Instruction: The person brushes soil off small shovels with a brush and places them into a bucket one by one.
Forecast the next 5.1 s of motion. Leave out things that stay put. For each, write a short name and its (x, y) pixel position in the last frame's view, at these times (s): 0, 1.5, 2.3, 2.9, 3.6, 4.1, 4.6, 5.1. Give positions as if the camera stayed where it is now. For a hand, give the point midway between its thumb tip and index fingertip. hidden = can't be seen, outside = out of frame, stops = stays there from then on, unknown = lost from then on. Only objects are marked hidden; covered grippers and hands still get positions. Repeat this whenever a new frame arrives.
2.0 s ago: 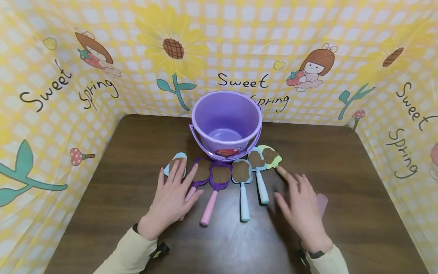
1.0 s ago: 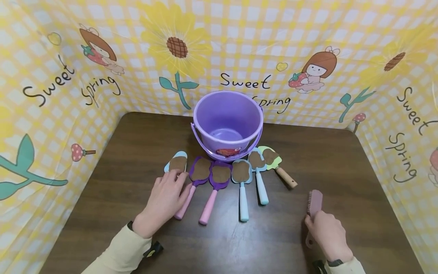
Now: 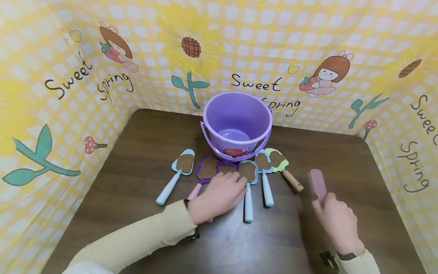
pink brush: (321, 193) (327, 202) (323, 195) (319, 188) (298, 183) (287, 189) (293, 189) (291, 188)
green shovel with wooden handle: (283, 171) (284, 168) (286, 172) (275, 179) (262, 183) (269, 183) stops
brown soil clump: (276, 158) (276, 158) (290, 165) (285, 178) (275, 180) (279, 181) (282, 182) (283, 181)
left hand: (236, 187) (291, 181) (281, 178) (263, 185) (249, 190) (255, 187) (261, 187) (259, 186)
right hand: (315, 204) (320, 212) (317, 206) (315, 200) (292, 188) (281, 195) (286, 194) (285, 194)

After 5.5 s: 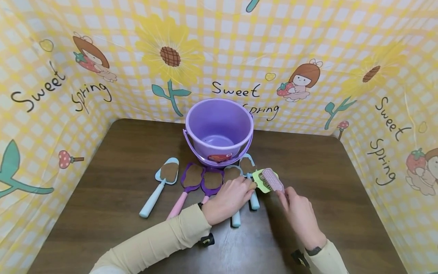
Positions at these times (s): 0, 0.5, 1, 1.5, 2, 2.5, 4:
pink brush: (278, 187) (278, 187) (280, 185) (284, 186) stops
brown soil clump: (267, 183) (267, 182) (266, 183) (269, 183) (269, 181) (272, 179) (271, 154)
right hand: (272, 194) (272, 194) (273, 193) (278, 192) (275, 191) (279, 189) (279, 192)

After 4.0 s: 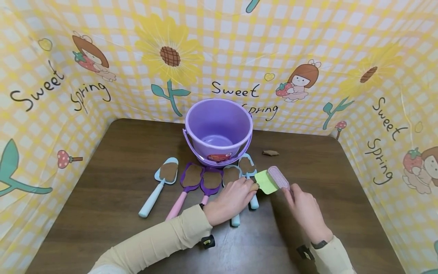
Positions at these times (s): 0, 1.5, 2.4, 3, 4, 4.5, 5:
pink brush: (284, 185) (274, 189) (287, 184) (286, 184) (294, 180) (284, 182) (284, 180)
right hand: (278, 191) (270, 193) (280, 189) (279, 189) (287, 187) (276, 189) (276, 188)

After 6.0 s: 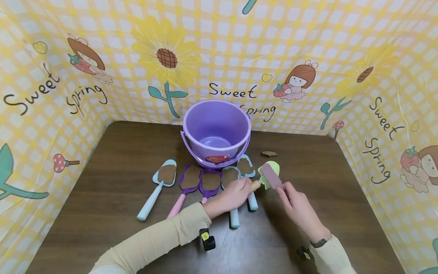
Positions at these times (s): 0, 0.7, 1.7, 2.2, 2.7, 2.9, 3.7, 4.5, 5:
pink brush: (277, 184) (276, 187) (289, 177) (293, 175) (299, 174) (297, 174) (294, 180) stops
green shovel with wooden handle: (260, 181) (259, 181) (260, 181) (262, 183) (254, 169) (241, 152) (217, 134) hidden hidden
left hand: (244, 184) (243, 184) (244, 184) (245, 186) (240, 171) (228, 155) (207, 136) (210, 135) (207, 133)
right hand: (270, 191) (268, 195) (278, 185) (284, 183) (290, 181) (288, 182) (286, 186) stops

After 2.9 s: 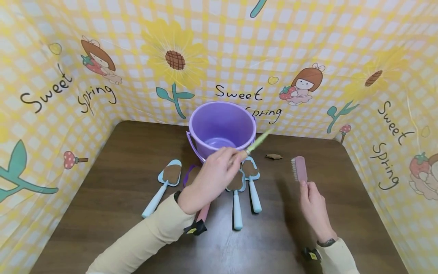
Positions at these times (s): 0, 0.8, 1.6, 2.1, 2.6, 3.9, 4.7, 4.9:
pink brush: (302, 177) (299, 183) (299, 184) (298, 184) (297, 184) (291, 190) stops
green shovel with wooden handle: (247, 151) (224, 134) hidden hidden (230, 135) stops
brown soil clump: (250, 168) (250, 168) (250, 168) (250, 168) (250, 168) (250, 167) (260, 175) (261, 177)
left hand: (233, 156) (213, 137) (216, 135) (212, 134) (230, 148) (253, 200) (249, 194) (245, 190)
right hand: (293, 185) (291, 189) (291, 190) (290, 190) (289, 190) (285, 195) stops

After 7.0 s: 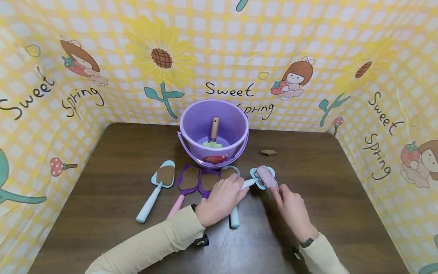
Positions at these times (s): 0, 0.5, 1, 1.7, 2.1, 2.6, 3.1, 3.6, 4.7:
pink brush: (272, 184) (271, 186) (268, 187) (269, 185) (276, 183) (273, 183) (280, 179) (280, 179) (291, 177)
right hand: (266, 193) (264, 193) (264, 193) (265, 191) (270, 190) (268, 191) (272, 186) (273, 185) (284, 182)

